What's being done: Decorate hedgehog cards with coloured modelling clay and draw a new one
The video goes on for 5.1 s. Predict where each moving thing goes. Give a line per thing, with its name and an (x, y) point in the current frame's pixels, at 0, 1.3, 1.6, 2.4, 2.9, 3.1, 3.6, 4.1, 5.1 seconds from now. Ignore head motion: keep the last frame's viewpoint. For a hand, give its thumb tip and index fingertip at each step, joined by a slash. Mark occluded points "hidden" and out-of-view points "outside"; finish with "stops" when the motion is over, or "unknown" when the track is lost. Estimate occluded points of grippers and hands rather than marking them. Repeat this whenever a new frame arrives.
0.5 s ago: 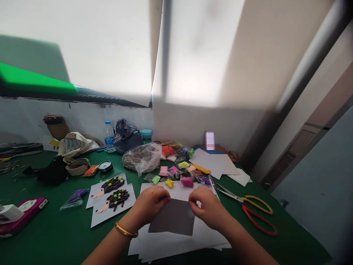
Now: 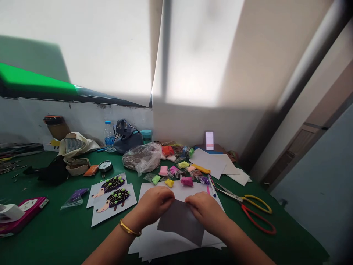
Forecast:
small white paper card: (181, 221) (172, 197) (171, 195) (160, 182) (160, 182) (161, 183) (167, 186) (164, 184) (163, 185)
scissors with red and yellow handles: (241, 199) (240, 204) (248, 205) (202, 228) (201, 228) (201, 227) (198, 223) (197, 220) (198, 223)
left hand: (170, 200)/(173, 203) (171, 194)/(170, 189) (169, 193)/(167, 187) (159, 181)/(161, 177) (159, 180)/(161, 177) (160, 181)/(162, 178) (162, 181)/(161, 177) (157, 180)/(157, 177) (156, 182)/(156, 179)
right hand: (190, 204)/(186, 210) (253, 218)/(245, 201) (253, 218)/(250, 201) (214, 239)/(197, 238) (213, 240)/(195, 236) (212, 238)/(195, 235) (212, 225)/(187, 227) (211, 222)/(188, 226) (214, 221)/(191, 235)

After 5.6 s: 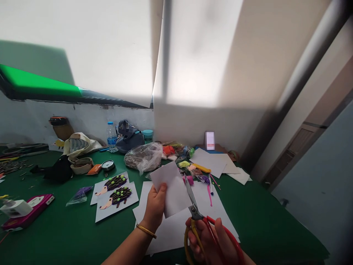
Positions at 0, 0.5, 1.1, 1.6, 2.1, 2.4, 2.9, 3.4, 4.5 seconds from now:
small white paper card: (171, 189) (171, 189) (166, 185) (159, 176) (160, 177) (160, 176) (166, 180) (175, 188) (184, 198)
scissors with red and yellow handles: (197, 216) (197, 214) (203, 217) (201, 222) (202, 222) (202, 221) (201, 219) (203, 208) (205, 207)
left hand: (166, 183)/(166, 180) (166, 183)/(166, 180) (161, 180)/(160, 177) (157, 173)/(156, 171) (157, 173)/(157, 170) (157, 174)/(156, 170) (162, 174)/(162, 172) (170, 181)/(170, 178) (178, 190)/(179, 187)
right hand: (217, 215)/(188, 225) (217, 214)/(191, 225) (223, 219)/(195, 226) (221, 224)/(193, 234) (221, 223)/(194, 233) (222, 223)/(194, 232) (220, 221)/(194, 229) (222, 209)/(198, 218) (218, 208)/(202, 228)

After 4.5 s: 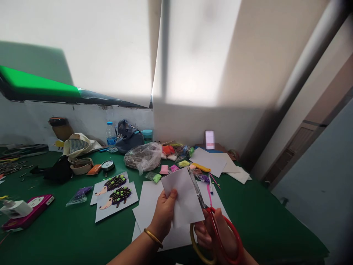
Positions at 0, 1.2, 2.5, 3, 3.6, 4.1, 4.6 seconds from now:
small white paper card: (183, 197) (171, 192) (177, 201) (183, 206) stops
scissors with red and yellow handles: (204, 207) (235, 194) (243, 198) stops
small bag of magenta clay: (188, 179) (188, 179) (188, 179) (188, 179) (185, 179) (181, 189) (181, 197)
left hand: (177, 189)/(179, 187) (170, 185)/(171, 183) (166, 191)/(167, 190) (169, 201)/(172, 184) (172, 202)/(175, 197) (177, 197)/(178, 186) (181, 202)/(182, 200)
right hand: (218, 207)/(201, 227) (236, 202)/(236, 193) (189, 195)/(185, 197) (191, 193)/(188, 193) (189, 183)/(187, 177) (183, 194)/(180, 187) (181, 201)/(177, 192)

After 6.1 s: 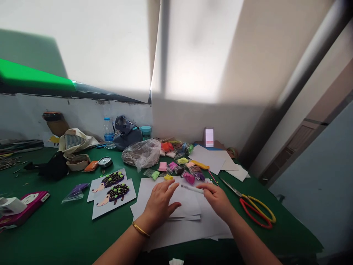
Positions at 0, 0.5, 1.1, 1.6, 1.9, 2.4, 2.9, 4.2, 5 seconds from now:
small white paper card: (184, 205) (184, 205) (184, 205) (179, 203) (178, 204) (179, 203) (179, 206) (181, 206) (177, 211)
white marker pen with blue end: (194, 189) (197, 194) (220, 180) (195, 206) (196, 210) (197, 209) (198, 209) (199, 205) (186, 194)
small marker cap: (184, 185) (183, 198) (167, 194) (167, 186) (168, 191) (168, 192) (169, 193) (167, 205) (164, 204)
left hand: (178, 203)/(179, 187) (184, 202)/(179, 205) (171, 194)/(165, 206) (169, 191)/(170, 189) (169, 193)/(170, 195) (167, 190)/(168, 195) (169, 193)/(170, 196) (170, 208)/(170, 209) (168, 206)/(168, 205)
right hand: (205, 189)/(198, 188) (188, 188)/(189, 196) (210, 173)/(214, 184) (189, 214)/(186, 199) (193, 218)/(187, 202) (195, 215)/(189, 200) (194, 215)/(189, 199) (194, 208)/(189, 194) (182, 188)/(179, 193)

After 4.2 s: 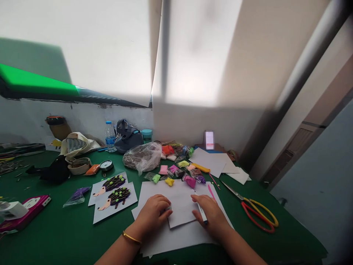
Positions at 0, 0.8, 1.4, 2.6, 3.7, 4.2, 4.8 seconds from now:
small white paper card: (183, 209) (178, 215) stops
white marker pen with blue end: (201, 208) (188, 197) (185, 200) (184, 205) (182, 209) stops
left hand: (171, 212)/(171, 212) (169, 210)/(169, 209) (169, 210)/(170, 207) (167, 209)/(169, 205) stops
right hand: (195, 211)/(191, 197) (183, 191)/(180, 196) (180, 198)/(178, 200) (179, 202)/(178, 206) (178, 206)/(177, 210) stops

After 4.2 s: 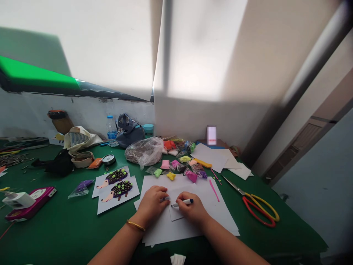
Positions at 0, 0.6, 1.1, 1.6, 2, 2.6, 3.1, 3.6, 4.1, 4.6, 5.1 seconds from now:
white marker pen with blue end: (183, 203) (184, 202) (185, 199) (185, 199) (184, 203) (183, 204) (183, 203) (183, 204) (187, 202) (191, 198) (186, 197)
right hand: (179, 200)/(177, 205) (181, 199)/(178, 203) (181, 197)/(179, 200) (181, 196)/(179, 200) (180, 200)/(177, 204) (179, 201)/(176, 205) (179, 201)/(177, 205) (180, 201)/(178, 206) (185, 199)/(182, 204) (188, 193)/(187, 199) (182, 194)/(180, 198)

